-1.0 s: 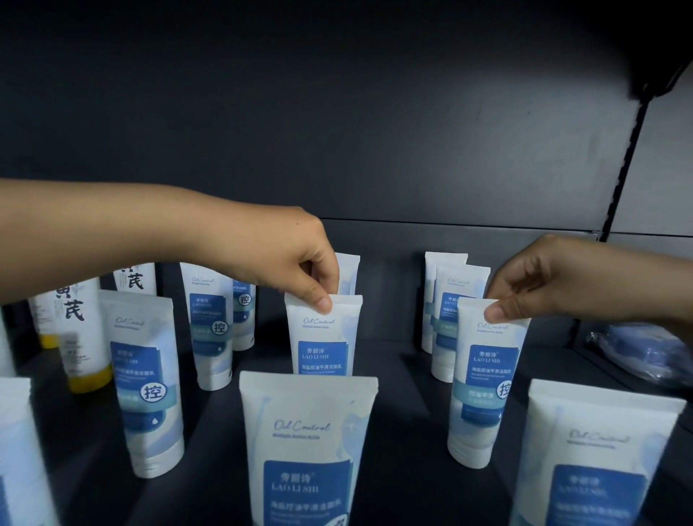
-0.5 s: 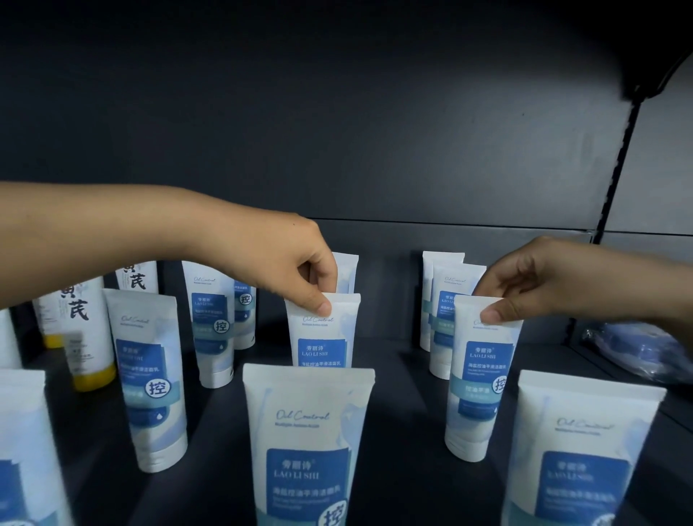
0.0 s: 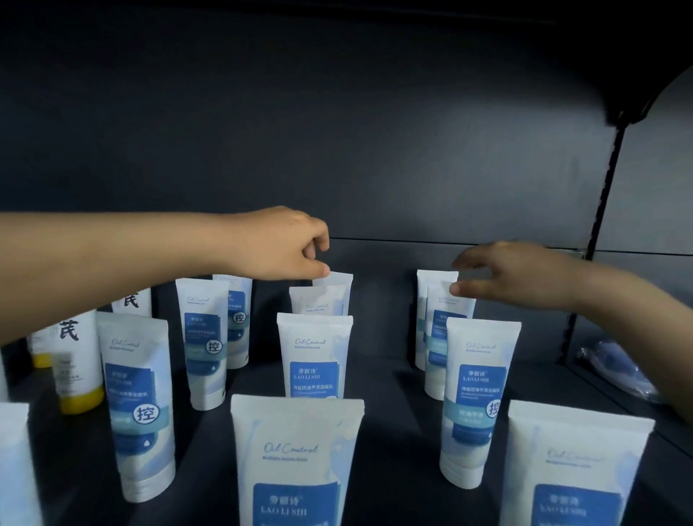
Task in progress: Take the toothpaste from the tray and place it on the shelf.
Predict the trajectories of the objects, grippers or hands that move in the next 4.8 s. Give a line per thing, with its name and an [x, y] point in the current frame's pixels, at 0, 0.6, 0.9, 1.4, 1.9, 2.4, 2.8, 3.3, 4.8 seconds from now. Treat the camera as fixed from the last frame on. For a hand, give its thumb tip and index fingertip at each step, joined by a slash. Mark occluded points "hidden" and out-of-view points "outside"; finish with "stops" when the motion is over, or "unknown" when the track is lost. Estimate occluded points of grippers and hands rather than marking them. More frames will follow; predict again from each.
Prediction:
left hand: [333, 268]/[329, 251] [332, 288]/[321, 288] [334, 291]/[323, 292] [331, 296]/[330, 295] [328, 293]/[328, 293] [323, 298]/[331, 298] [322, 299]/[332, 300] [324, 298]/[332, 299] [339, 284]/[336, 280]
right hand: [444, 284]/[445, 266] [438, 293]/[450, 290] [438, 295]/[452, 301] [448, 300]/[446, 299] [442, 301]/[442, 301] [447, 310]/[441, 310] [447, 310]/[444, 310] [446, 312]/[440, 311] [431, 281]/[434, 278]

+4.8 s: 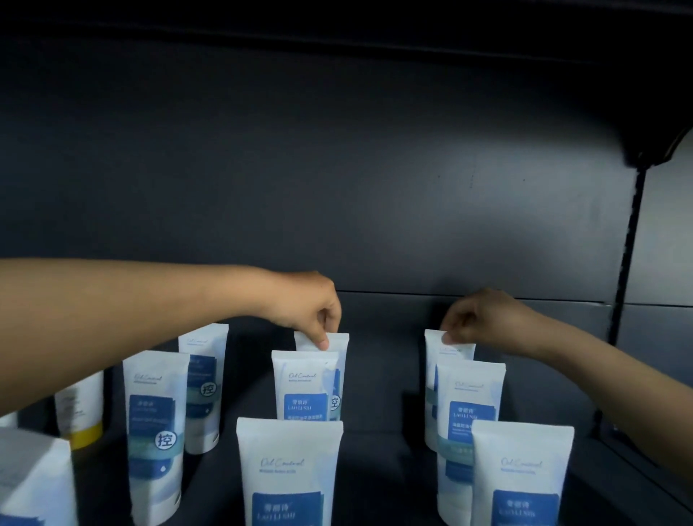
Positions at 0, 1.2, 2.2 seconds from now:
white and blue tube: [330, 360] [333, 357] [317, 340]
white and blue tube: [439, 380] [430, 381] [430, 391]
left hand: [330, 346]/[327, 341] [322, 326]/[324, 323] [302, 284]/[277, 276]
right hand: [440, 339]/[443, 338] [430, 332]/[429, 327] [431, 318]/[454, 314]

